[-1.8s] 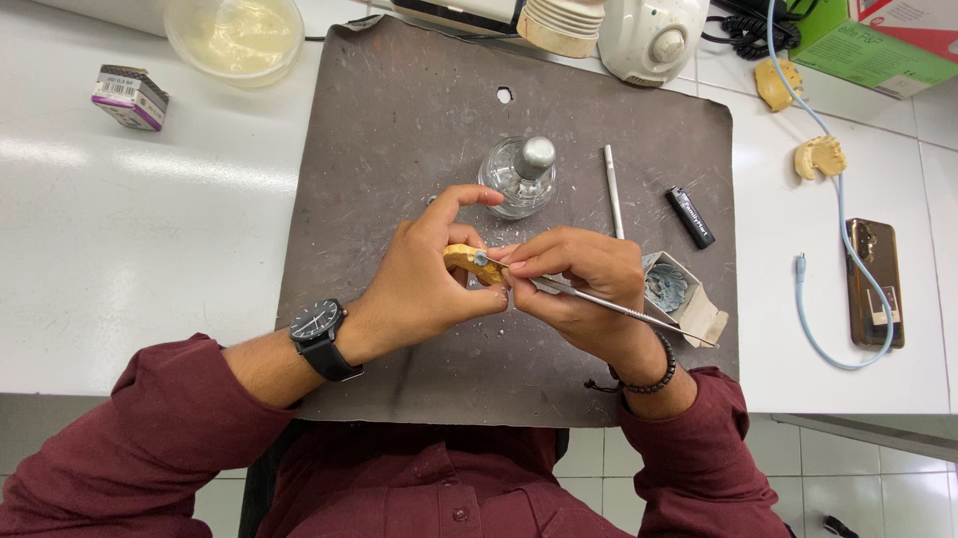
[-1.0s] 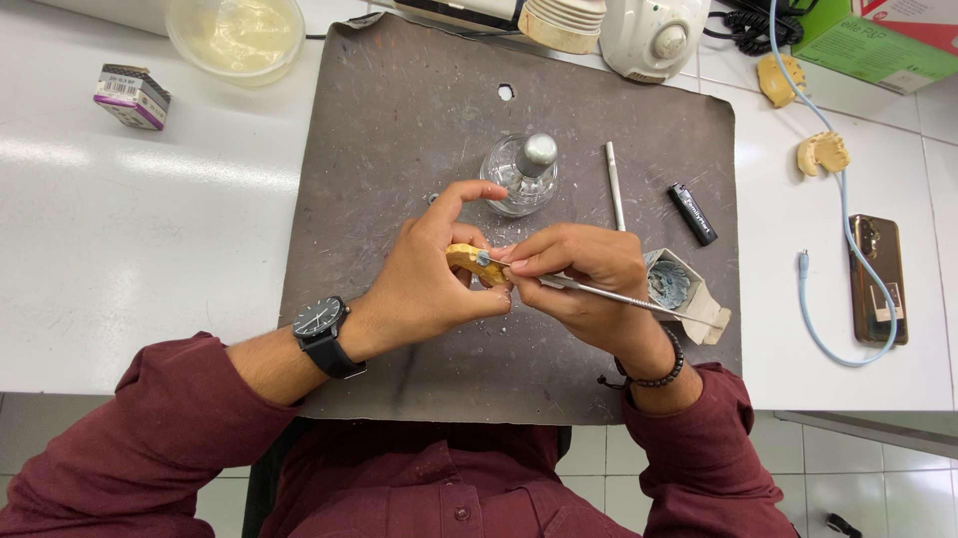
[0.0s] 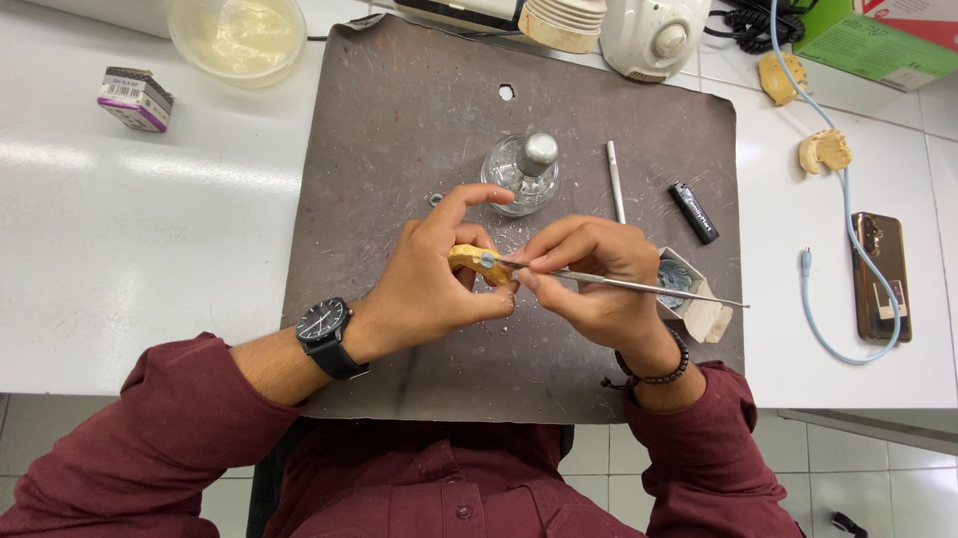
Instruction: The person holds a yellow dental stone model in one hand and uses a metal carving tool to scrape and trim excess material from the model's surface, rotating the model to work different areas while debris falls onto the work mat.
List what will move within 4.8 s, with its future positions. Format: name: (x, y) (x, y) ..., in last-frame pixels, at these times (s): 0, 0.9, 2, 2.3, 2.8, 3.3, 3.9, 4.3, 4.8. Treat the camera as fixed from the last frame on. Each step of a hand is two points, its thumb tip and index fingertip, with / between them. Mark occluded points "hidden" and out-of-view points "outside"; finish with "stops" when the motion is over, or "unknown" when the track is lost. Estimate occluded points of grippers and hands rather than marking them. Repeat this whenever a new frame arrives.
metal carving tool: (623, 284) (603, 277) (610, 289) (611, 283) (656, 270) (641, 275) (608, 309) (602, 312) (594, 317)
left hand: (509, 298)/(509, 202) (517, 280)/(507, 210) (509, 283)/(507, 207) (508, 290)/(508, 205) (521, 281)/(512, 203) (520, 279)/(507, 204) (510, 262)/(502, 197) (506, 262)/(494, 194) (505, 263)/(490, 190)
right hand: (528, 272)/(540, 268) (532, 260)/(532, 244) (512, 264)/(530, 258) (516, 267)/(530, 262) (568, 228)/(572, 211) (554, 231)/(554, 220) (514, 264)/(532, 266) (509, 264)/(526, 265) (503, 270)/(521, 270)

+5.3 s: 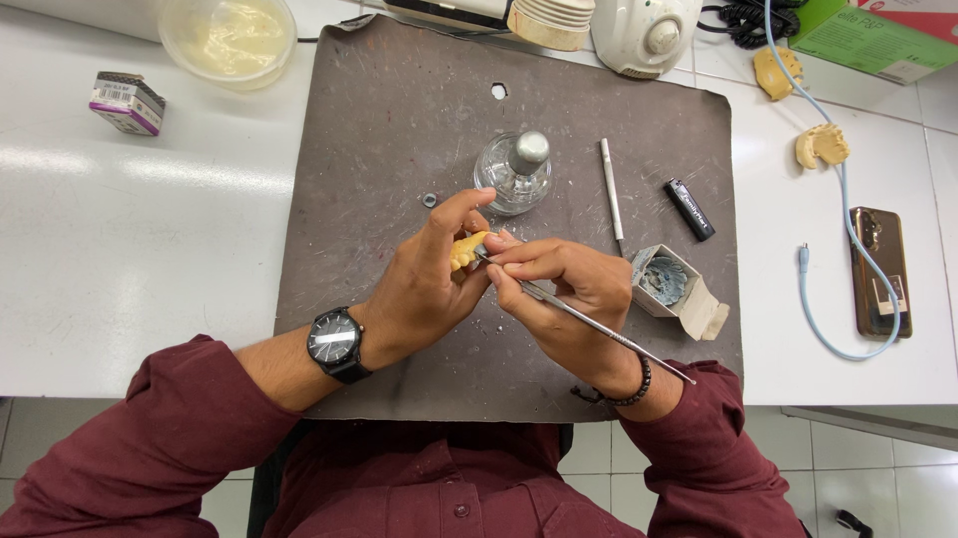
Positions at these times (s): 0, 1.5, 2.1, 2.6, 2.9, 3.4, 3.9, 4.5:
metal carving tool: (585, 318) (590, 316) (586, 319) (584, 321) (631, 282) (597, 315) stops
right hand: (495, 271)/(511, 269) (500, 264)/(513, 265) (495, 264)/(509, 270) (494, 268)/(509, 271) (547, 238)/(561, 240) (505, 262)/(523, 266) (497, 262)/(510, 261) (501, 260)/(513, 262)

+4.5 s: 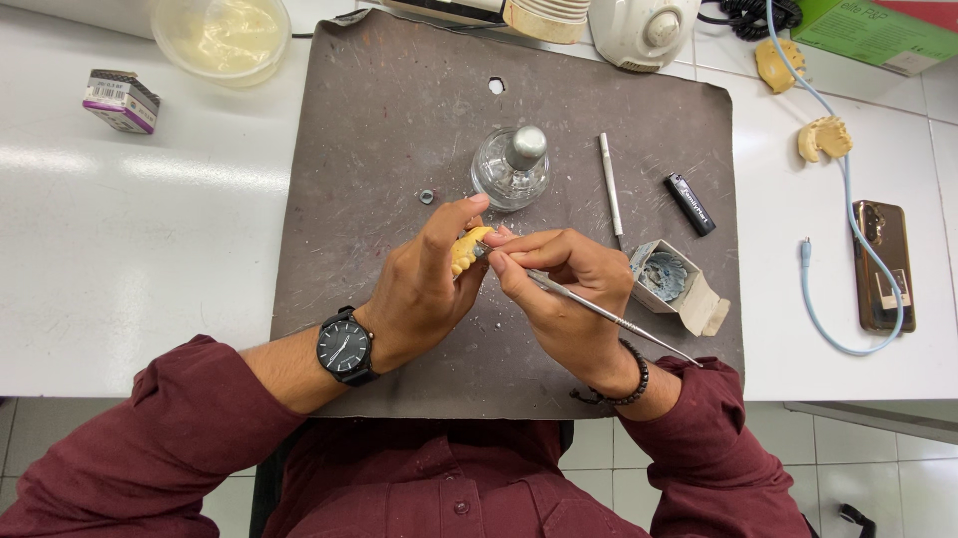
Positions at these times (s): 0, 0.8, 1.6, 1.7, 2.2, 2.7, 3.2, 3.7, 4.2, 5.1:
metal carving tool: (593, 308) (592, 310) (590, 311) (588, 311) (590, 310) (597, 301) (600, 301) (589, 310) (590, 310) (667, 264)
left hand: (486, 251)/(472, 199) (491, 254)/(468, 194) (494, 249)/(464, 189) (493, 250)/(466, 189) (494, 248)/(466, 189) (501, 252)/(462, 179) (507, 256)/(462, 171) (497, 248)/(462, 185) (498, 250)/(467, 190) (510, 271)/(472, 181)
right hand: (500, 257)/(512, 258) (497, 260)/(509, 262) (499, 260)/(512, 260) (495, 261)/(509, 264) (498, 259)/(510, 261) (510, 255)/(527, 257) (512, 255)/(530, 257) (498, 260)/(513, 263) (497, 263)/(510, 264) (589, 210)/(579, 172)

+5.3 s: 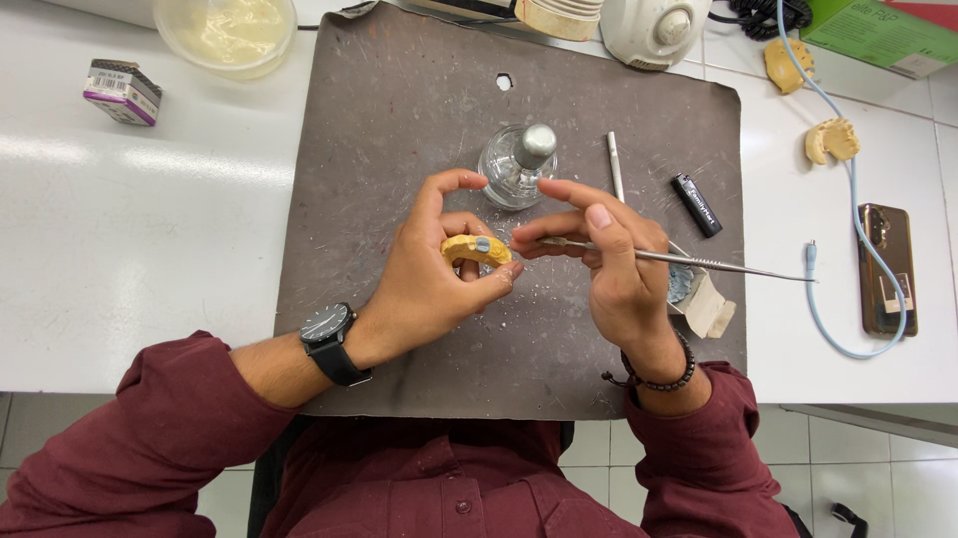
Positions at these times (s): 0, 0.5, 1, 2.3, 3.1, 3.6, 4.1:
yellow dental model with blue wax tooth: (474, 247) (476, 244) (469, 240) (442, 253) (436, 254) (443, 256) (449, 232)
metal carving tool: (669, 259) (629, 271) (627, 298) (528, 336) (598, 296) (576, 312) (607, 289)
left hand: (515, 270)/(482, 184) (519, 262)/(495, 194) (509, 247)/(495, 214) (470, 266)/(474, 200) (465, 272)/(472, 227) (464, 259)/(482, 229) (479, 253)/(489, 218)
right hand: (607, 209)/(547, 188) (553, 231)/(548, 232) (540, 257)/(555, 247) (468, 305)/(473, 280) (515, 253)/(523, 236) (507, 245)/(499, 229) (540, 234)/(535, 205)

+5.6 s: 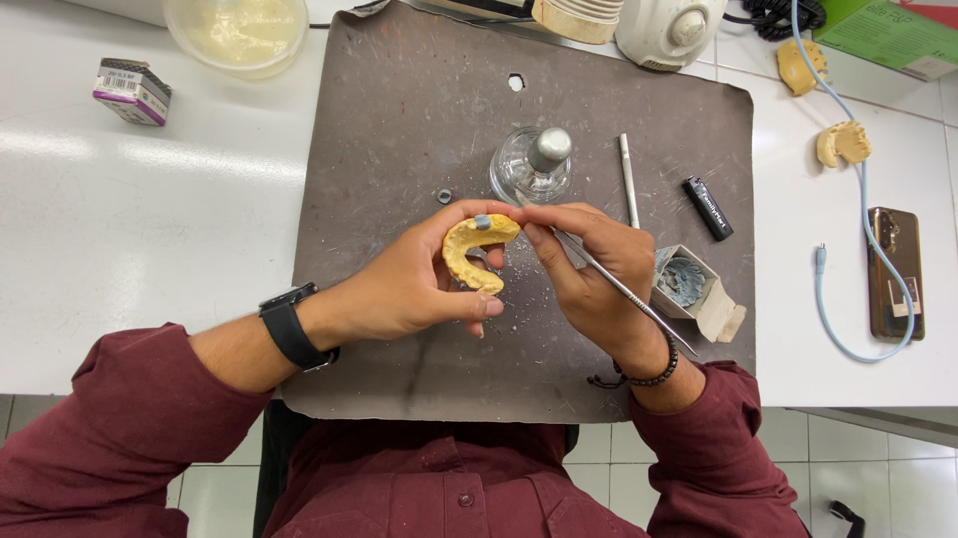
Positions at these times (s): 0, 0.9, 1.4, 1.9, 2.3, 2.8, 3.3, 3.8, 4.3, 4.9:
yellow dental model with blue wax tooth: (470, 248) (462, 237) (473, 269) stops
metal carving tool: (606, 273) (617, 275) (593, 310) (602, 306) (585, 327) stops
left hand: (497, 305)/(519, 217) (493, 285)/(506, 221) (512, 304)/(513, 225) (512, 315)/(502, 232) (515, 295)/(515, 229) (512, 289)/(512, 224) (509, 292)/(514, 228) (512, 295)/(514, 235) stops
right hand: (530, 227)/(529, 207) (538, 241)/(547, 232) (514, 264)/(531, 267) (517, 272)/(531, 261) (502, 274)/(527, 281) (497, 273)/(522, 283) (500, 271)/(528, 283) (502, 271)/(530, 280) (495, 277)/(521, 285) (500, 270)/(530, 283)

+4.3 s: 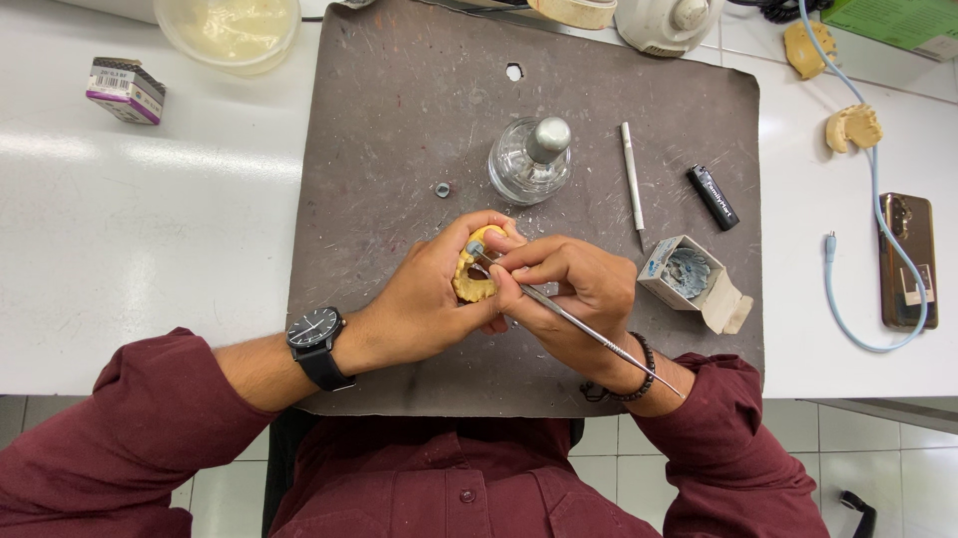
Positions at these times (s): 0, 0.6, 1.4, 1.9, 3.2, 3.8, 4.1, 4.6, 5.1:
metal carving tool: (579, 324) (583, 323) (578, 331) (581, 328) (629, 304) (673, 269) (661, 276) (601, 298) (590, 303)
left hand: (513, 288)/(516, 231) (514, 293)/(518, 231) (513, 288)/(518, 232) (512, 286)/(514, 230) (492, 308)/(495, 233) (492, 300)/(499, 234) (516, 312)/(526, 209) (510, 315)/(508, 234) (509, 304)/(504, 232)
right hand: (496, 271)/(523, 279) (501, 264)/(531, 277) (495, 276)/(522, 284) (498, 268)/(527, 279) (541, 242)/(560, 240) (594, 229)/(539, 217) (605, 214)/(562, 233) (504, 269)/(521, 250) (497, 264)/(520, 263)

